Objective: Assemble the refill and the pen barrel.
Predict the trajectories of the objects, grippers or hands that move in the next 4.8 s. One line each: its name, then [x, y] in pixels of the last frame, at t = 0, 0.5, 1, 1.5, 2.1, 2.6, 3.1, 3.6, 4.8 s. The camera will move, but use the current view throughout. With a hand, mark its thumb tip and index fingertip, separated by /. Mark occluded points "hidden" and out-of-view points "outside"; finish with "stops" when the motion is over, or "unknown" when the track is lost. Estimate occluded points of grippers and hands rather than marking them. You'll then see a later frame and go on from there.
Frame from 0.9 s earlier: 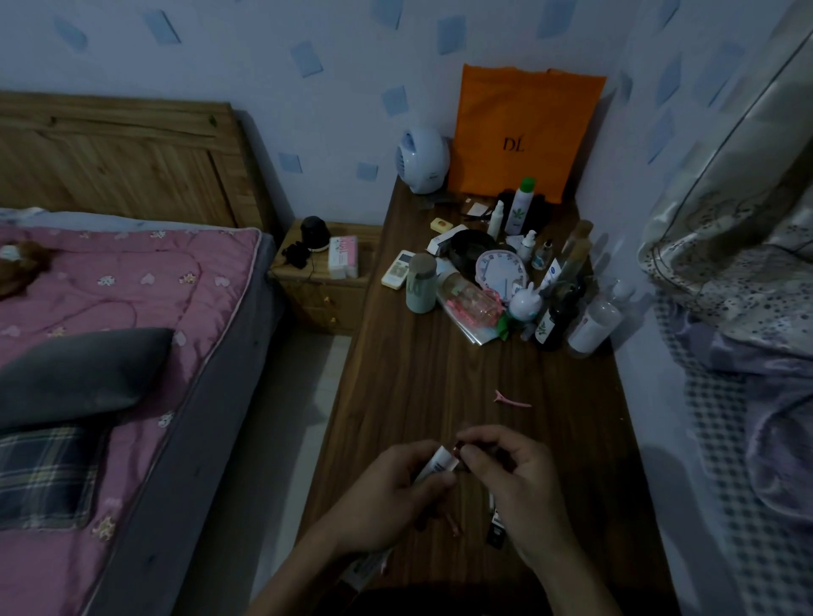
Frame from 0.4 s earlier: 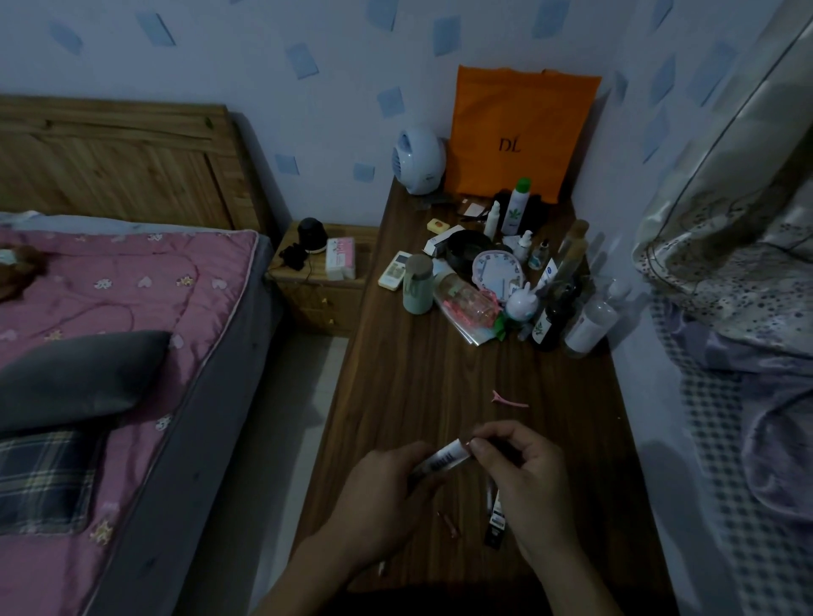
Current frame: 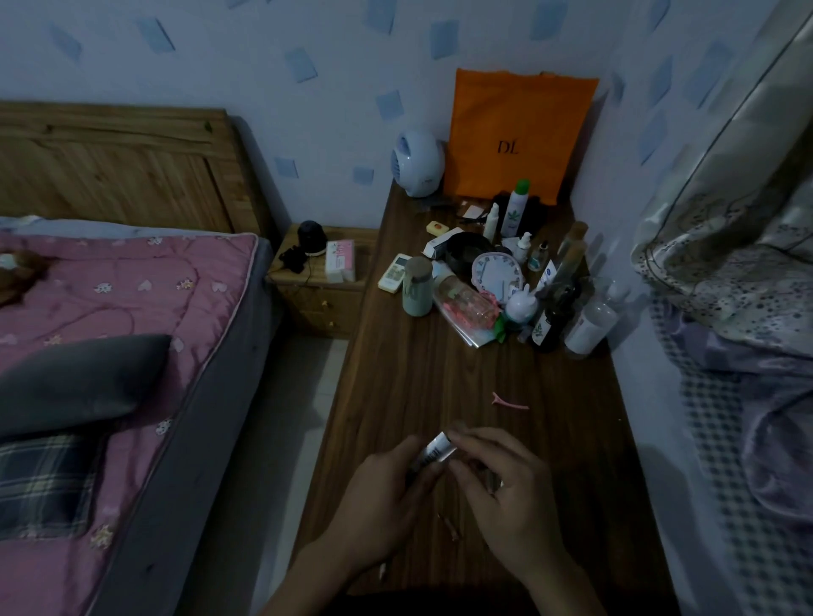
white and red refill packet: [427, 458] [425, 461] [421, 473] [402, 482] [340, 529] [353, 514] [366, 484] [349, 531] [349, 531]
red pen: [382, 572] [382, 572] [382, 572] [382, 572] [382, 572] [382, 572] [382, 572] [396, 503] [414, 502]
translucent red pen cap: [450, 528] [450, 528] [450, 528] [450, 528] [450, 528] [450, 528] [456, 510] [461, 491] [462, 470]
left hand: [441, 461]/[421, 477] [440, 464]/[433, 479] [439, 470]/[427, 485] [414, 477]/[421, 501] [372, 480]/[369, 497] [377, 472]/[367, 494] [386, 496]/[379, 498] [398, 508]/[403, 513] [423, 495]/[419, 520]
right hand: [455, 458]/[447, 426] [454, 457]/[453, 427] [451, 447]/[449, 441] [417, 472]/[419, 449] [457, 507]/[455, 504] [444, 531]/[452, 521] [445, 525]/[447, 526] [464, 488]/[455, 485] [449, 467]/[439, 451]

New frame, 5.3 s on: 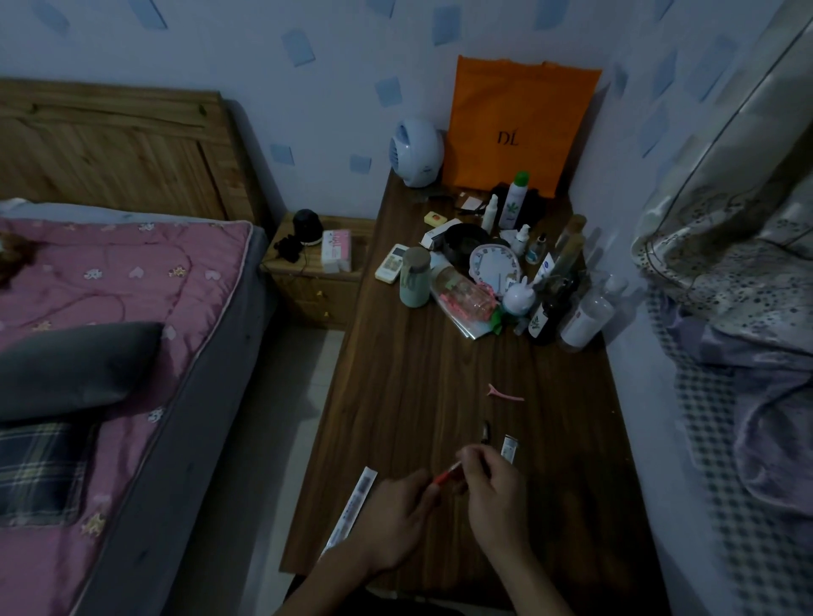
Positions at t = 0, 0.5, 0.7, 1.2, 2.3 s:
red pen: [432, 485] [446, 496] [445, 497] [438, 515] [417, 496]
left hand: [436, 480]/[431, 503] [448, 495]/[442, 518] [445, 494]/[442, 524] [439, 516]/[435, 541] [415, 496]/[416, 513]
right hand: [464, 449]/[451, 457] [471, 455]/[458, 486] [463, 458]/[455, 493] [461, 475]/[451, 498] [483, 527]/[477, 524]

